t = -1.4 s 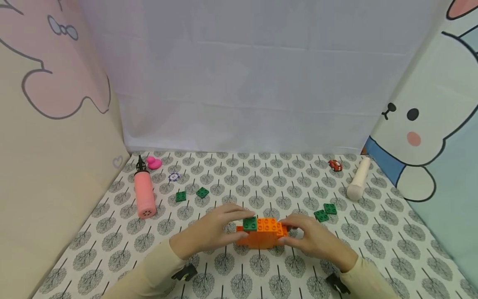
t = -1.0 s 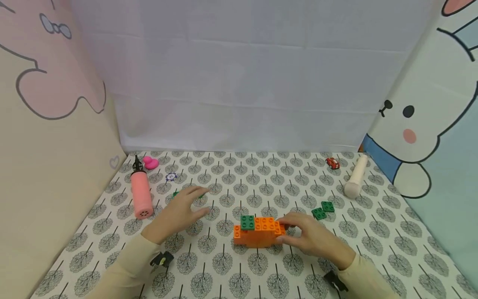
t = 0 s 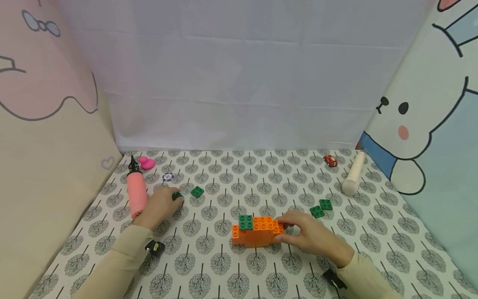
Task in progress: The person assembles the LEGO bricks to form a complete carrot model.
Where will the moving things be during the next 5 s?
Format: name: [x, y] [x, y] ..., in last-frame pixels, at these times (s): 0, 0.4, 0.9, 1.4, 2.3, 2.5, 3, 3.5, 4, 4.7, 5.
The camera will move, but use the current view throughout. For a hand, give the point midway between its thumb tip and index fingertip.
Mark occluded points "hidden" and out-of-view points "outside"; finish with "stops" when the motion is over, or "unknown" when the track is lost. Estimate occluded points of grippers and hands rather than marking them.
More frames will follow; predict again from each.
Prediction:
green square LEGO brick: [176, 196] [208, 195] [255, 214] [259, 221] stops
left hand: [181, 194] [213, 194] [260, 215] [265, 222] [265, 224] [265, 224] [235, 191] [211, 185] [207, 188] stops
right hand: [273, 230] [272, 230] [272, 231] [272, 231] [272, 231] [272, 231] [273, 230] [272, 231] [277, 225] [300, 214] [299, 215]

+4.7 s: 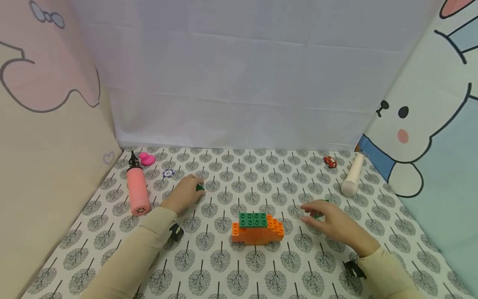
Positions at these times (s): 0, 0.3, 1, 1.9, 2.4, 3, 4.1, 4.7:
green square LEGO brick: [199, 188] [201, 187] [234, 208] [237, 217] [240, 218] stops
green square LEGO brick: [317, 214] [317, 214] [317, 212] [316, 212] [316, 213] [316, 215] [279, 216] [276, 219]
left hand: [203, 188] [206, 187] [239, 210] [243, 217] [246, 219] stops
right hand: [300, 213] [299, 214] [306, 212] [314, 215] [314, 215] [313, 217] [278, 219] [273, 221]

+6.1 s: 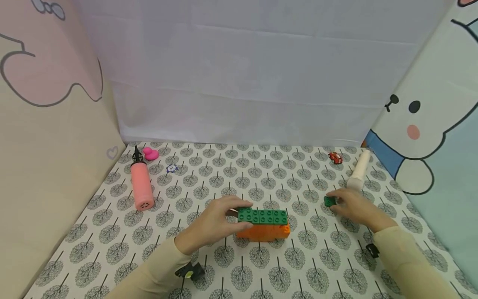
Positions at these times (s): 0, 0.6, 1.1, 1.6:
green square LEGO brick: [330, 201] [313, 198] [289, 214] [288, 216]
right hand: [326, 202] [310, 200] [288, 216] [283, 217]

